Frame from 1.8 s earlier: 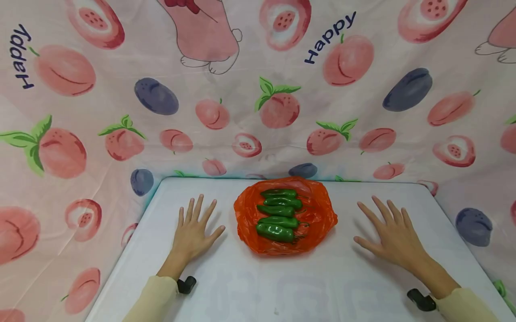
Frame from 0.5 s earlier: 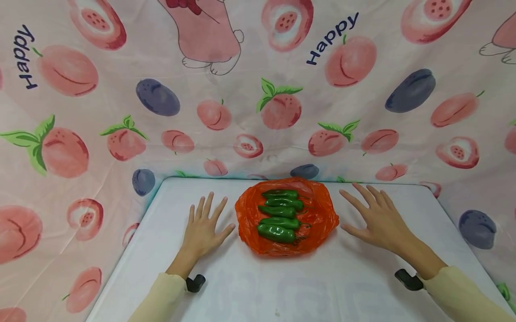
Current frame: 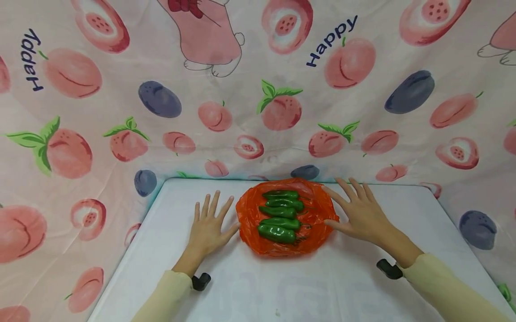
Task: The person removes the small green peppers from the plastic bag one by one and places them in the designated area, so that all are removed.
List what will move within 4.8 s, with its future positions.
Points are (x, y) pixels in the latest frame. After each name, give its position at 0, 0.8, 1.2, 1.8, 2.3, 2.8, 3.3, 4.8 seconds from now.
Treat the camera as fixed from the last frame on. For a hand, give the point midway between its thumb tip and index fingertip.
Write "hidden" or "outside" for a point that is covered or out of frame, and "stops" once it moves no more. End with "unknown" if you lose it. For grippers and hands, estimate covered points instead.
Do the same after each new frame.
left hand: (237, 211) (248, 208) (249, 209) (247, 210) (247, 211) stops
right hand: (326, 205) (291, 205) (278, 207) (275, 212) (275, 212) (272, 213) (272, 214) (273, 208)

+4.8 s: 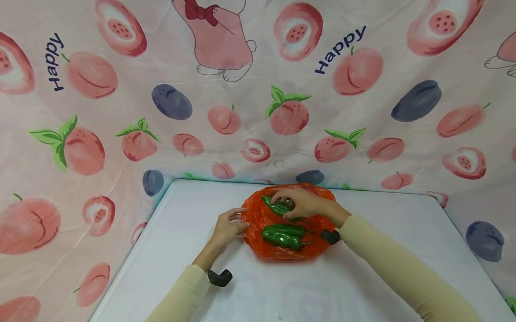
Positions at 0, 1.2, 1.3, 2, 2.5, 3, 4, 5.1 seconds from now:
small green pepper: (281, 209) (302, 201) (306, 201) (332, 197) (346, 197) (358, 200) (360, 205) (359, 211)
right hand: (278, 211) (299, 203) (302, 202) (327, 198) (341, 197) (354, 199) (356, 204) (355, 208)

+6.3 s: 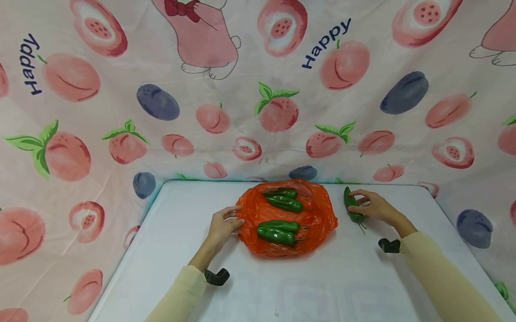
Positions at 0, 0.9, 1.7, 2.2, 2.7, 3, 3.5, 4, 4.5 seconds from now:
right hand: (348, 202) (351, 202) (355, 200) (357, 198) (353, 199) (349, 199) (340, 198) (320, 195) (301, 193)

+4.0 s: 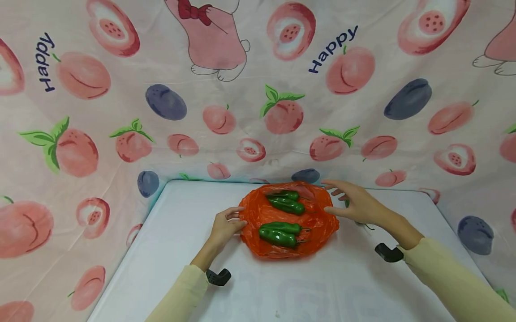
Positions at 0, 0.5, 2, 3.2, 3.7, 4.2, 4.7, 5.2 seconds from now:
right hand: (323, 197) (304, 195) (285, 205) (282, 208) (281, 209) (282, 211) (280, 211) (280, 207)

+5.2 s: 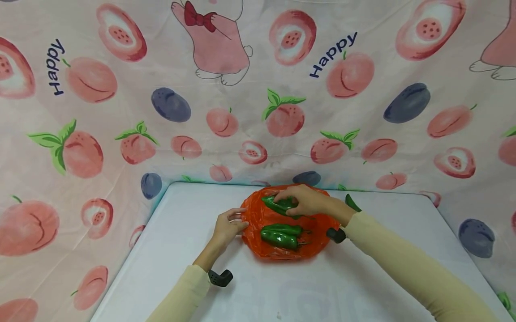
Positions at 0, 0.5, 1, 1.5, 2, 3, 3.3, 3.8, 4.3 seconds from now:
small green pepper: (281, 206) (279, 201) (279, 200) (288, 196) (303, 193) (341, 193) (348, 193) (362, 194) (370, 198)
right hand: (281, 209) (279, 202) (278, 200) (288, 197) (303, 193) (340, 193) (348, 194) (361, 195) (369, 197)

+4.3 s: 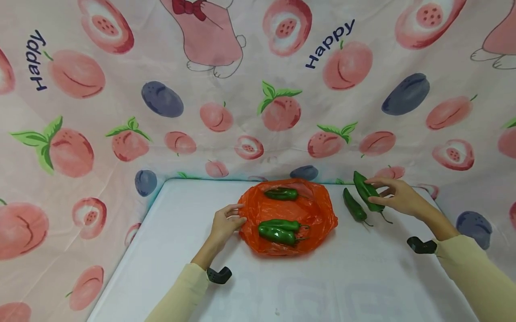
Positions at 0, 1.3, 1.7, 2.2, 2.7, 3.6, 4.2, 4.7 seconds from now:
small green pepper: (368, 192) (369, 201) (367, 203) stops
right hand: (367, 192) (368, 198) stops

